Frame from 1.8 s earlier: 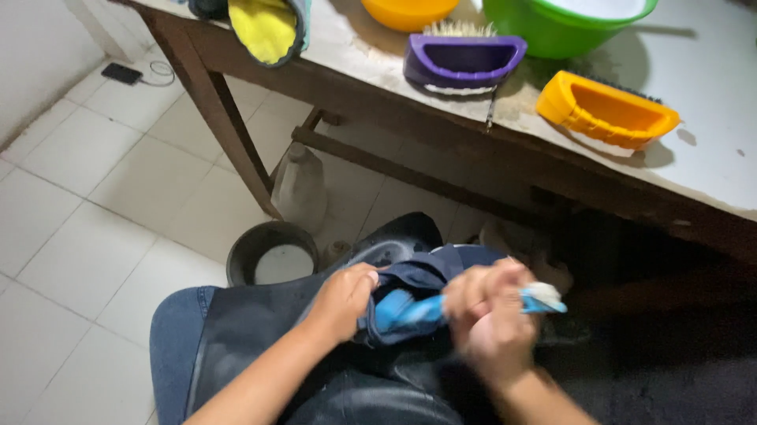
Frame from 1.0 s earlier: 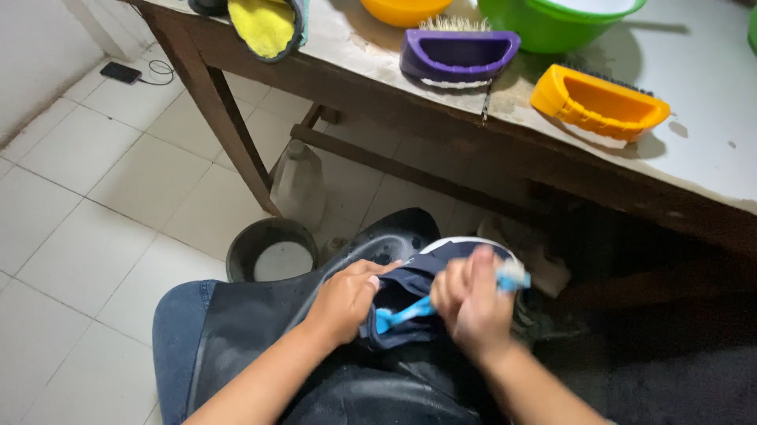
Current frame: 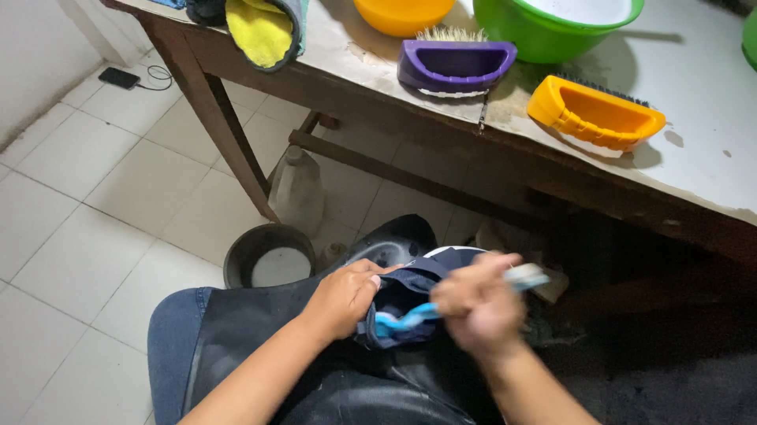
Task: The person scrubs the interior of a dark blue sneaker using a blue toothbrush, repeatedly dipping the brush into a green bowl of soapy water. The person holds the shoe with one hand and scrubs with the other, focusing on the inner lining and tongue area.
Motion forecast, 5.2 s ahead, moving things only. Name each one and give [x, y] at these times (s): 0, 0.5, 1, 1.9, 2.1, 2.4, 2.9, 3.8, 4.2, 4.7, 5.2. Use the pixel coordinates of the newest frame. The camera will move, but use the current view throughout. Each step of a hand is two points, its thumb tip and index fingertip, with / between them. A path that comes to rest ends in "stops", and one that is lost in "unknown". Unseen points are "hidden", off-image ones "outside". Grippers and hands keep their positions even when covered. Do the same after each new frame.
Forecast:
dark blue sneaker: [426, 293] [428, 283] [429, 279] [424, 279] [430, 279] [428, 282] [427, 280] [427, 291] [431, 287] [425, 287] [428, 276]
blue long-handled toothbrush: [459, 302] [487, 262] [472, 281] [458, 282] [451, 300] [496, 272] [450, 303] [488, 279] [503, 275] [454, 301] [432, 297]
left hand: [374, 278]/[398, 271] [367, 271]/[371, 293] [366, 269]/[372, 289] [357, 266]/[379, 274] [364, 266]/[379, 284] [364, 271]/[394, 263] [372, 271]/[389, 275] [367, 282]/[399, 269] [368, 283]/[399, 268] [363, 279]/[393, 271] [362, 271]/[384, 270]
right hand: [508, 256]/[485, 292] [536, 205]/[515, 245] [528, 226]/[501, 269] [522, 252]/[489, 279] [523, 274]/[484, 304] [562, 248]/[522, 275] [508, 255]/[479, 293] [525, 229]/[507, 268] [548, 231]/[518, 272] [485, 256]/[468, 295] [472, 258]/[459, 287]

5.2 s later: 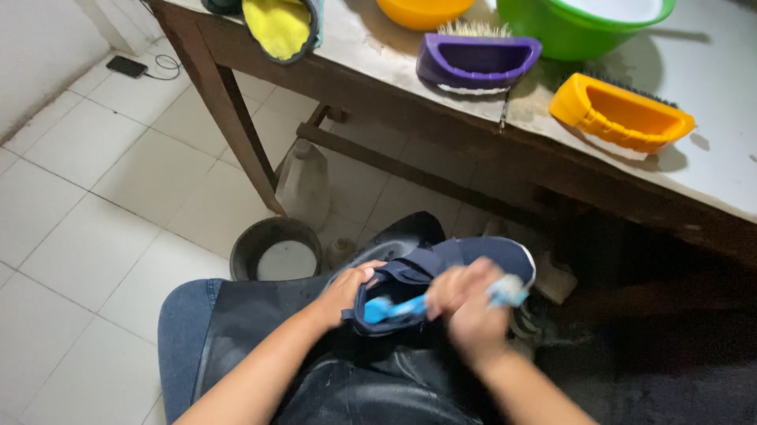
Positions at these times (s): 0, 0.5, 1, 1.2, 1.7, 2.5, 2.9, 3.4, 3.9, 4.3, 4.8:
blue long-handled toothbrush: [445, 301] [504, 276] [497, 288] [475, 285] [515, 283] [495, 296] [502, 301] [460, 318] [498, 274] [505, 267] [486, 294]
left hand: [371, 272]/[393, 271] [378, 281]/[391, 272] [377, 272]/[397, 273] [373, 271]/[400, 273] [375, 274]/[402, 278] [368, 274]/[390, 272] [379, 281]/[406, 277] [383, 278]/[411, 274] [376, 273]/[377, 282] [374, 275]/[362, 278] [377, 269]/[364, 291]
right hand: [487, 263]/[473, 292] [558, 253]/[520, 281] [559, 261]/[523, 293] [540, 252]/[505, 286] [555, 257]/[529, 285] [531, 280]/[506, 305] [530, 273]/[512, 305] [513, 267]/[495, 292] [559, 237]/[524, 280] [558, 237]/[520, 273] [545, 277]/[512, 302]

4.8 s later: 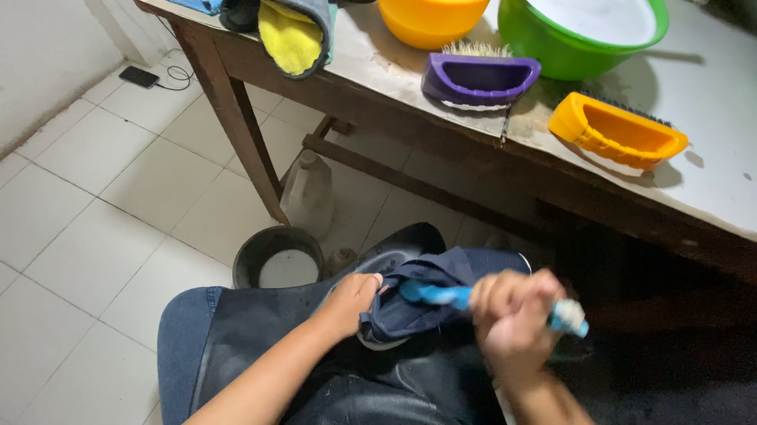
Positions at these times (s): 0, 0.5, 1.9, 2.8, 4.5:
dark blue sneaker: [440, 289] [439, 289] [445, 301] [466, 299] [500, 315]
blue long-handled toothbrush: [487, 302] [454, 310] [501, 311] [521, 329] [610, 377]
left hand: [379, 277]/[366, 299] [377, 281]/[395, 292] [386, 285]/[412, 282] [375, 272]/[406, 281] [368, 292]/[419, 269]
right hand: [545, 286]/[513, 310] [523, 270]/[492, 306] [557, 274]/[525, 309] [626, 335]/[568, 350] [679, 327]/[674, 362]

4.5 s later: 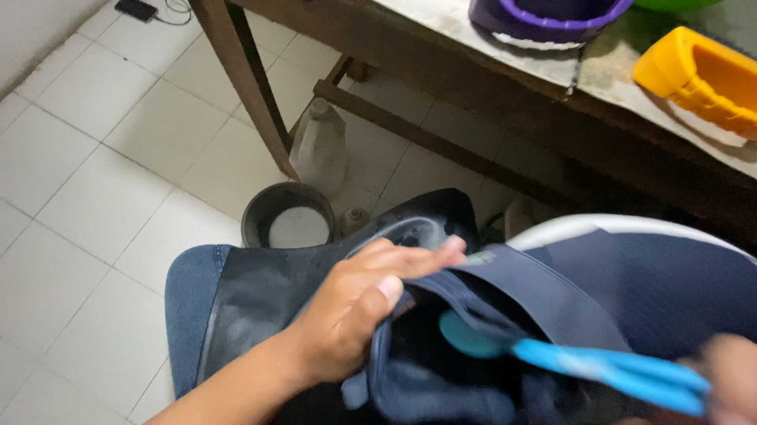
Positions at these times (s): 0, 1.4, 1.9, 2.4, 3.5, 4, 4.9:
dark blue sneaker: [556, 316] [497, 258] [456, 251] [436, 267] [419, 246] [426, 248] [417, 247]
blue long-handled toothbrush: [668, 385] outside hidden outside [464, 282] [482, 293] [456, 315]
left hand: [389, 278]/[450, 249] [458, 245]/[478, 202] [444, 256]/[424, 176] [445, 281]/[416, 188] [412, 259]/[381, 193] [414, 238]/[417, 216] [386, 218]/[419, 245]
right hand: outside/[756, 377] outside unknown

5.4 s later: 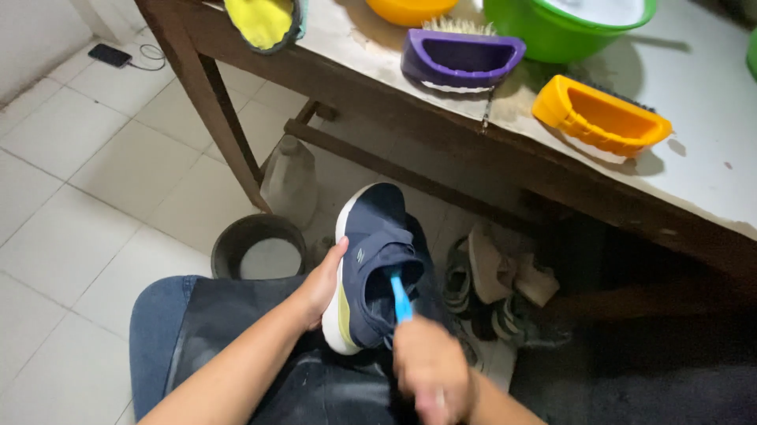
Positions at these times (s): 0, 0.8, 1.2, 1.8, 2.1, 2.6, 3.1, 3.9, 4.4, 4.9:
dark blue sneaker: [375, 266] [376, 255] [373, 262] [372, 266] [377, 258] [371, 258] [370, 259] [391, 276] [382, 254] [382, 262]
blue long-handled toothbrush: [408, 325] [406, 306] [424, 299] [445, 331] [432, 322] [505, 318] [444, 316] [520, 309] [457, 305] [515, 321]
left hand: [344, 235]/[377, 253] [347, 233]/[381, 254] [345, 234]/[378, 252] [345, 239]/[375, 251] [346, 239]/[375, 249] [344, 240]/[374, 255] [342, 244]/[371, 256] [356, 237]/[398, 255] [348, 235]/[372, 231] [350, 238]/[368, 234]
right hand: [412, 370]/[405, 371] [438, 376]/[413, 364] [435, 373]/[423, 331] [438, 314]/[434, 330] [427, 311]/[428, 328] [474, 335]/[493, 338] [435, 302]/[437, 332] [540, 295]/[522, 326] [442, 303]/[441, 310] [508, 303]/[503, 336]

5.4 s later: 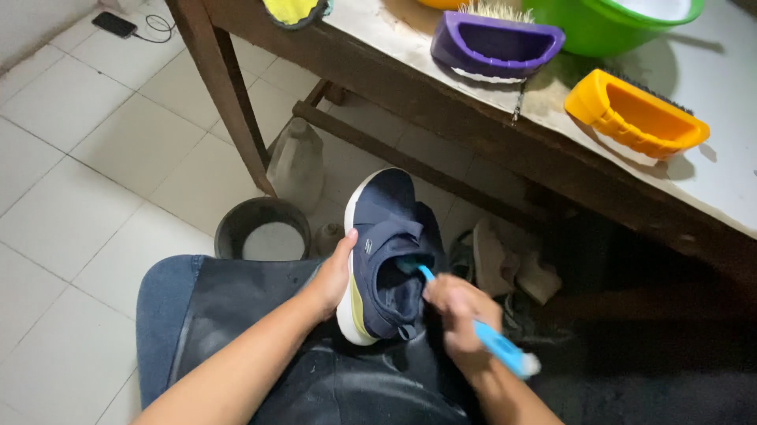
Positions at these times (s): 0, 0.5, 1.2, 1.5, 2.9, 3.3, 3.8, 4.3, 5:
dark blue sneaker: [384, 255] [436, 264] [450, 245] [452, 243] [379, 252] [377, 249] [380, 250] stops
blue long-handled toothbrush: [461, 314] outside outside outside [410, 325] [424, 280] [429, 284] [442, 299] [496, 337]
left hand: [354, 231]/[382, 243] [405, 219]/[441, 234] [412, 197]/[461, 239] [413, 198]/[466, 237] [359, 229]/[386, 243] [358, 231]/[385, 240] [359, 233]/[386, 248] [369, 232]/[382, 227] [363, 233]/[376, 227]
right hand: [463, 303]/[460, 321] outside outside outside [414, 353]/[415, 361] [434, 316]/[425, 336] [435, 326]/[424, 333] [443, 357]/[434, 326] [493, 370]/[507, 361]

